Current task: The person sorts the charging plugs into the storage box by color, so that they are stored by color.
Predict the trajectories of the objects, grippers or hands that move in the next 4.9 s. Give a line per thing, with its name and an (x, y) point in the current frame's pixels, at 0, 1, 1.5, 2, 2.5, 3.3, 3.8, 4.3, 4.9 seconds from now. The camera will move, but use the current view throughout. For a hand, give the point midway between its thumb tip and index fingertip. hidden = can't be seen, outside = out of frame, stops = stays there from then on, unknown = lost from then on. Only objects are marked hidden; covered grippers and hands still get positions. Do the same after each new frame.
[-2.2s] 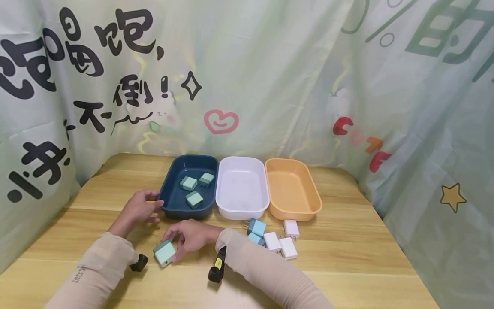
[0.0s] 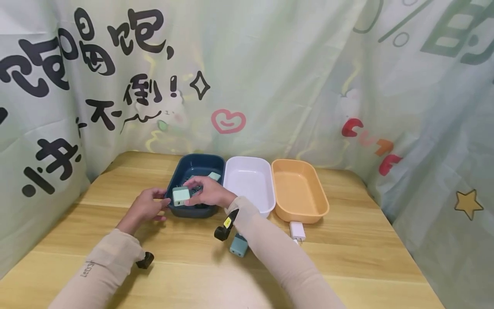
right hand: (186, 196) (188, 189) (189, 187) (200, 187) (220, 193) (249, 220) (258, 240) (270, 241) (268, 246)

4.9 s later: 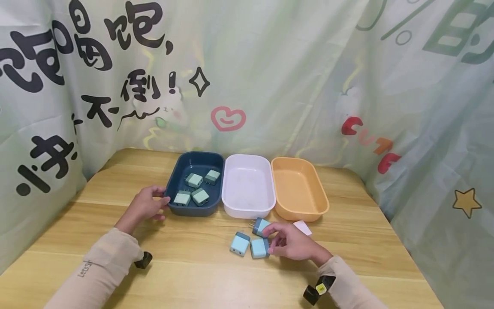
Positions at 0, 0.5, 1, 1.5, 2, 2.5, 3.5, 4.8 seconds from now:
light blue charging plug: (260, 248) (260, 249) (259, 248) (260, 244) (260, 236) (262, 228) (260, 207) (251, 185)
right hand: (269, 245) (263, 249) (262, 251) (264, 245) (265, 238) (265, 230) (266, 210) (258, 187)

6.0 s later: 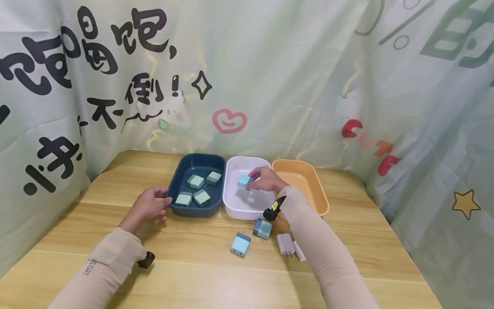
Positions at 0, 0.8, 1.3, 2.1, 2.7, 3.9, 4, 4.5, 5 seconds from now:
right hand: (251, 183) (254, 180) (263, 182) (273, 202) (273, 219) (266, 233) stops

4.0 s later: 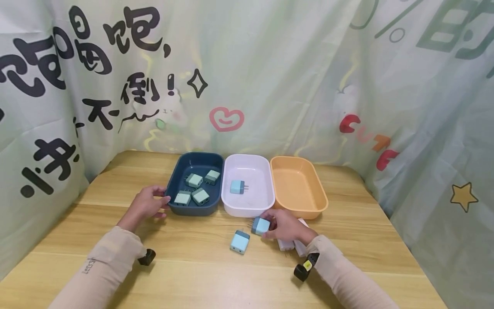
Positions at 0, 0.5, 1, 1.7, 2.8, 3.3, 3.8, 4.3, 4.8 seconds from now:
light blue charging plug: (261, 226) (259, 226) (259, 228) (259, 222) (257, 206) (255, 196) (253, 188) (252, 182) (249, 177)
right hand: (264, 230) (263, 230) (263, 229) (264, 224) (264, 208) (262, 197) (260, 188) (259, 182) (257, 178)

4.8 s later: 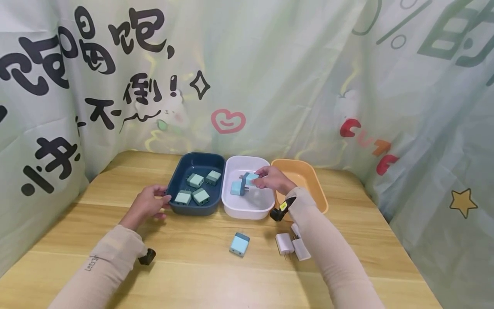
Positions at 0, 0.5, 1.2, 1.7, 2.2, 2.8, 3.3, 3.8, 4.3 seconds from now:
right hand: (257, 180) (256, 176) (257, 173) (260, 173) (260, 181) (258, 205) (250, 234) (245, 246) (246, 242)

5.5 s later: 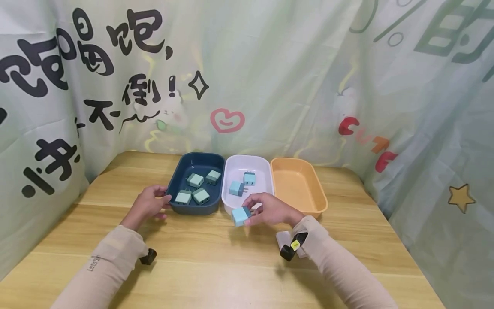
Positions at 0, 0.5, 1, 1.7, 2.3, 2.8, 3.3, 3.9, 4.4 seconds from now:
light blue charging plug: (241, 215) (241, 204) (241, 197) (241, 190) (242, 191) (240, 196) stops
right hand: (248, 218) (248, 205) (247, 197) (248, 192) (248, 191) (253, 189) (267, 192) (287, 209) (307, 223)

